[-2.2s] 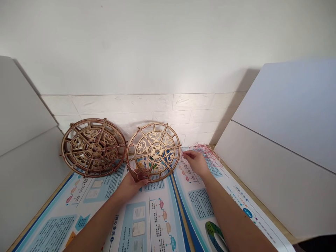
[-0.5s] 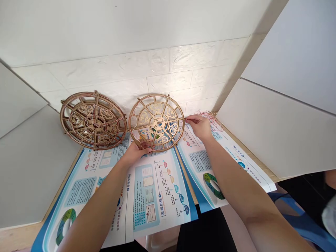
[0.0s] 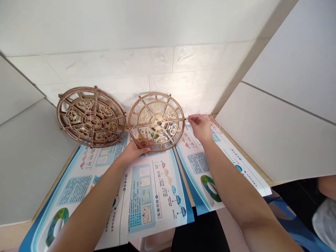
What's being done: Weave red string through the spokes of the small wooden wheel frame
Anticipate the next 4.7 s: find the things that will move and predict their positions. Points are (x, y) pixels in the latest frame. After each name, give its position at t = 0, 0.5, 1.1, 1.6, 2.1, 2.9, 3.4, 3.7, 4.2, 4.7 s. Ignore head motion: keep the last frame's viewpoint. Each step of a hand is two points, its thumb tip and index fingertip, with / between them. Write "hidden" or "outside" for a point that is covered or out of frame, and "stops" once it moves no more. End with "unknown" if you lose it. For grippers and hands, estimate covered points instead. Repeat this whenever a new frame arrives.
thin red string: (187, 118) (187, 120) (188, 120) (186, 122) (184, 125) (185, 125) (184, 124) (186, 123) (186, 119) (173, 128)
left hand: (151, 148)/(152, 142) (152, 150)/(152, 143) (153, 152)/(154, 144) (151, 153)/(153, 144) (148, 154)/(151, 146) (149, 153)/(152, 145) (148, 156)/(151, 145) (148, 155)/(151, 146) (148, 152)/(150, 144) (148, 147)/(148, 140)
right hand: (189, 119)/(188, 117) (188, 121)/(186, 115) (190, 121)/(189, 111) (185, 122)/(185, 120) (182, 124)/(184, 122) (186, 125)/(184, 125) (185, 125)/(184, 120) (185, 124)/(188, 115) (186, 119)/(189, 111) (175, 130)/(174, 129)

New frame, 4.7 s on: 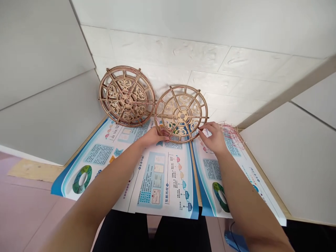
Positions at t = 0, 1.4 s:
thin red string: (199, 129) (192, 138)
right hand: (201, 131)/(200, 130) (192, 139)/(192, 140)

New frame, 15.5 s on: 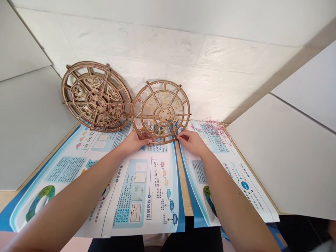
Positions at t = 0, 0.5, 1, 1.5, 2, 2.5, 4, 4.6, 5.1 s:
thin red string: (177, 137) (177, 137) (177, 140) (177, 138) (178, 139) (177, 139) (187, 140) (183, 147) (186, 140)
right hand: (178, 137)/(177, 140) (177, 138)/(178, 140) (177, 141)/(179, 139) (177, 140)/(179, 139) (179, 140)/(177, 138) (179, 140)/(180, 141) (190, 141)/(192, 142) (188, 163)/(188, 160) (190, 142)/(190, 140)

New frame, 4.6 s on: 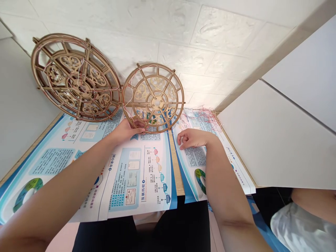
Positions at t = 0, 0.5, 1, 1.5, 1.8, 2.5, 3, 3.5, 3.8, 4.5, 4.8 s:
thin red string: (176, 134) (179, 128) (173, 132) (169, 132) (167, 131) (164, 132) (167, 130) (170, 127) stops
right hand: (181, 149)/(181, 147) (183, 130)/(183, 128) (176, 135)/(175, 135) (169, 134)/(170, 135) (166, 134)/(167, 134) (165, 131)/(167, 131) (167, 127)/(169, 127) (170, 118)/(174, 119) (170, 118)/(173, 119) (169, 120)/(172, 120) (167, 122)/(170, 122)

